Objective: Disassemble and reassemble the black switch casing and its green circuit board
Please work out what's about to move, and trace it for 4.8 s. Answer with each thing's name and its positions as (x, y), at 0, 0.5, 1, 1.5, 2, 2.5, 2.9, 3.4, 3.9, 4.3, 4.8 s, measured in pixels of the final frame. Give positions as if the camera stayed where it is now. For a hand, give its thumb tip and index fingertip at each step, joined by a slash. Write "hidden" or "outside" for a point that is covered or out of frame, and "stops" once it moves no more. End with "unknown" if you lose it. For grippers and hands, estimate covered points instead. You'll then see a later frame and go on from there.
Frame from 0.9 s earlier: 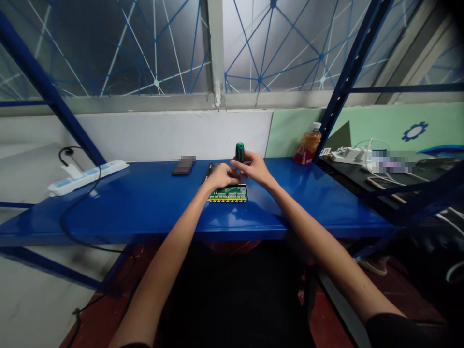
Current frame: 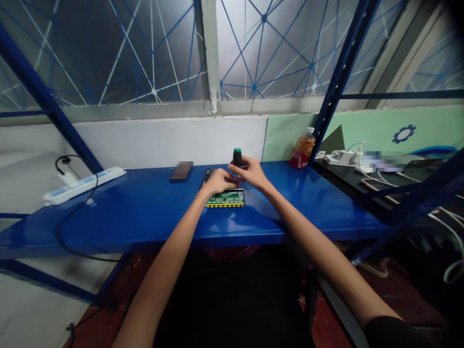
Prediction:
green and black screwdriver: (237, 161) (237, 162) (236, 162) (239, 159) (251, 151) (240, 157) (234, 162) (235, 166) stops
left hand: (239, 187)/(238, 188) (238, 186)/(238, 188) (238, 187)/(238, 188) (238, 190)/(240, 189) (242, 182)/(242, 181) (231, 190)/(233, 189) (219, 207)/(223, 194) (231, 194)/(236, 187) (230, 193)/(233, 190) stops
right hand: (230, 167)/(232, 167) (230, 165)/(232, 167) (229, 166)/(233, 169) (232, 162)/(236, 166) (244, 151)/(247, 156) (231, 161)/(238, 168) (225, 165)/(233, 172) (227, 168)/(235, 174) (225, 171)/(234, 176) (223, 174)/(231, 177) (223, 174)/(227, 176)

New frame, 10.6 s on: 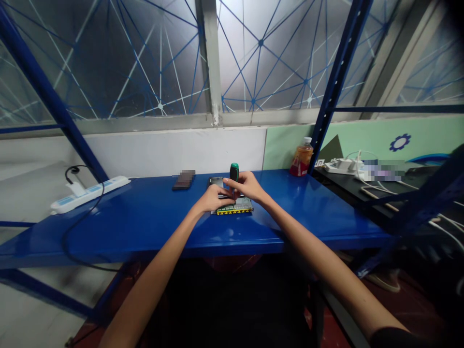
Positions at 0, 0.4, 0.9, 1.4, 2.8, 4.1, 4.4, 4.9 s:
green and black screwdriver: (234, 177) (234, 177) (234, 176) (232, 175) (260, 154) (251, 170) stops
left hand: (234, 202)/(236, 201) (235, 202)/(236, 201) (234, 203)/(236, 202) (235, 201)/(234, 201) (243, 181)/(246, 180) (211, 187)/(214, 186) (209, 186)/(213, 184) (213, 187)/(217, 186)
right hand: (225, 181)/(232, 191) (225, 180)/(231, 191) (225, 180)/(232, 191) (226, 180)/(233, 188) (253, 152)/(254, 165) (249, 165)/(249, 172) stops

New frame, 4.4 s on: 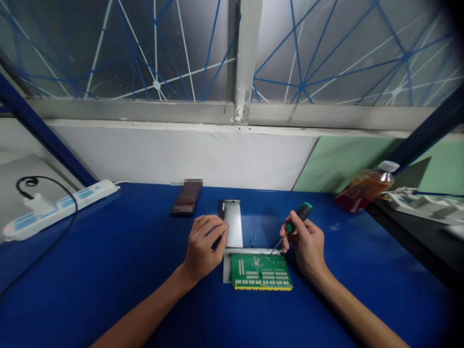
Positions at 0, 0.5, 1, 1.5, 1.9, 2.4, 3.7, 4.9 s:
green and black screwdriver: (294, 222) (298, 221) (248, 219) (246, 229) stops
left hand: (224, 231)/(230, 229) (230, 236)/(237, 235) (240, 245)/(246, 245) (240, 250)/(247, 250) (242, 251)/(244, 252) (242, 251)/(241, 248) stops
right hand: (291, 213)/(288, 222) (293, 213)/(289, 221) (236, 229)/(245, 230) (235, 238)/(247, 238) (238, 241)/(247, 241) (235, 248)/(242, 243) (237, 252)/(247, 242) (240, 246)/(249, 239)

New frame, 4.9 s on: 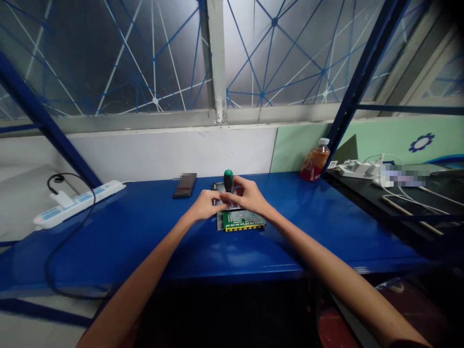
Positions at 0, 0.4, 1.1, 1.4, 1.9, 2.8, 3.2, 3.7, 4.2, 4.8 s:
green and black screwdriver: (228, 185) (230, 186) (231, 186) (231, 186) (231, 186) (238, 189) (237, 189) (234, 187) (229, 186) (229, 186)

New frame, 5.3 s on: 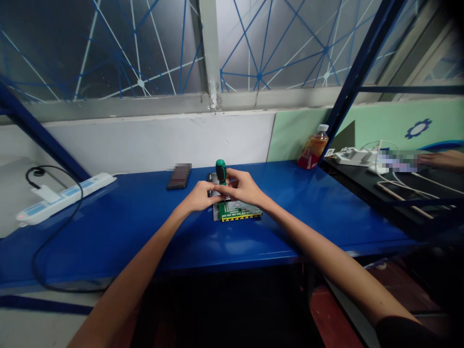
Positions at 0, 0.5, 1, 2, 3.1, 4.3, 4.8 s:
right hand: (218, 187)/(225, 185) (217, 189)/(224, 186) (217, 189)/(223, 186) (217, 189)/(225, 185) (216, 189)/(218, 177) (217, 188)/(222, 181) (218, 188)/(222, 181)

